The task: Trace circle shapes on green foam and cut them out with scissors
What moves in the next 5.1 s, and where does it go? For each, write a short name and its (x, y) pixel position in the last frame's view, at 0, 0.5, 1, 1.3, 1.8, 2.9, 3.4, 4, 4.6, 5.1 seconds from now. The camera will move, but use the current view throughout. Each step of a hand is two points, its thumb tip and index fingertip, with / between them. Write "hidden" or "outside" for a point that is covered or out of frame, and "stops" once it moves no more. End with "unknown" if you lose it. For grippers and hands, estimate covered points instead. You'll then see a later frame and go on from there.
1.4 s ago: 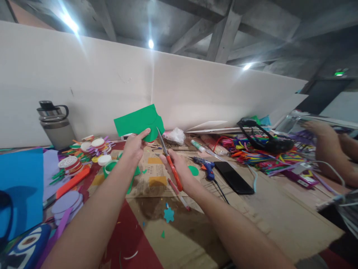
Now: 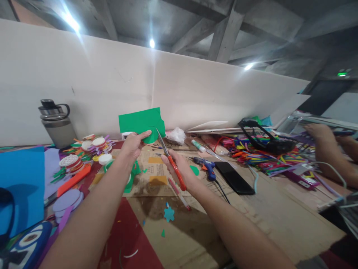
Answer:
green foam sheet: (142, 123) (141, 123) (142, 124) (143, 124) (143, 125) hidden hidden (145, 128) (149, 129) (150, 129)
right hand: (161, 157)/(168, 163) (162, 157)/(167, 163) (162, 158)/(168, 162) (162, 157)/(168, 163) (163, 158)/(169, 164) (165, 160)/(171, 166) (165, 161)/(171, 167) (166, 162)/(172, 167) (168, 163)/(175, 168) (167, 163)/(176, 168)

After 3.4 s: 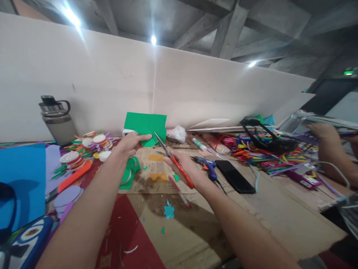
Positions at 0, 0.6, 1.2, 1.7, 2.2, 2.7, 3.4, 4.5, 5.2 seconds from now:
green foam sheet: hidden (146, 125) (149, 126) (150, 126) (152, 127) (154, 127) (156, 127) stops

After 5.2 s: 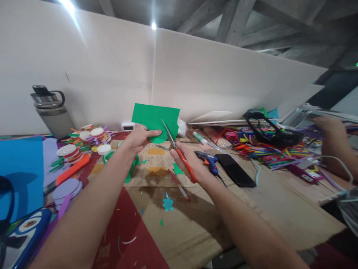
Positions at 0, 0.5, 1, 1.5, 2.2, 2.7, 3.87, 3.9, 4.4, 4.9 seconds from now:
green foam sheet: (156, 120) (156, 120) (155, 120) (155, 120) (154, 122) (155, 122) (150, 112) (152, 112) (162, 118) (174, 125)
red-handled scissors: (177, 149) (177, 149) (176, 150) (176, 151) (176, 152) (176, 153) (189, 144) (191, 143) (206, 138) (205, 142)
right hand: (170, 151)/(174, 155) (170, 151)/(175, 155) (170, 151)/(176, 156) (169, 154)/(175, 157) (168, 155)/(174, 158) (169, 156)/(174, 159) (182, 144)/(182, 146) (183, 143)/(183, 144) (191, 137)/(198, 132) unknown

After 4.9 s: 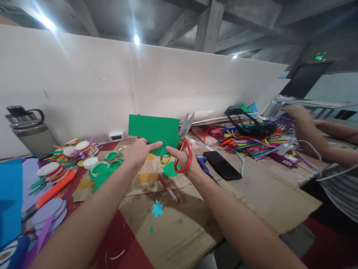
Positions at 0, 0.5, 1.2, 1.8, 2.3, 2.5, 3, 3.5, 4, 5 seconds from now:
green foam sheet: (155, 131) (162, 132) (169, 130) (150, 120) (144, 120) (142, 120) (141, 122) (141, 122) (144, 121) (153, 123)
red-handled scissors: (186, 143) (185, 147) (187, 149) (191, 138) (167, 155) stops
left hand: (162, 143)/(156, 143) (169, 144)/(166, 142) (169, 144)/(167, 143) (152, 133)/(148, 134) unknown

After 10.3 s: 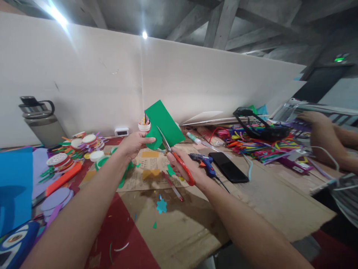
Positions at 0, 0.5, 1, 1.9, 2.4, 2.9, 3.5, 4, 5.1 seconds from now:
green foam sheet: (163, 124) (162, 125) (161, 126) (160, 130) (159, 133) (162, 133) (161, 135) (158, 139) (160, 158)
red-handled scissors: (174, 153) (173, 154) (172, 155) (171, 159) (171, 160) (171, 159) (170, 161) (171, 162) (172, 164)
green foam circle: hidden hidden hidden (148, 145) (147, 147) (150, 147) (148, 149) (147, 153) (151, 143)
left hand: (158, 139)/(156, 139) (157, 140)/(156, 140) (155, 142)/(154, 141) (151, 146)/(152, 143) (150, 149)/(148, 148) (154, 148)/(152, 149) (151, 151)/(151, 150) (151, 154)/(152, 153) (156, 141)/(154, 140)

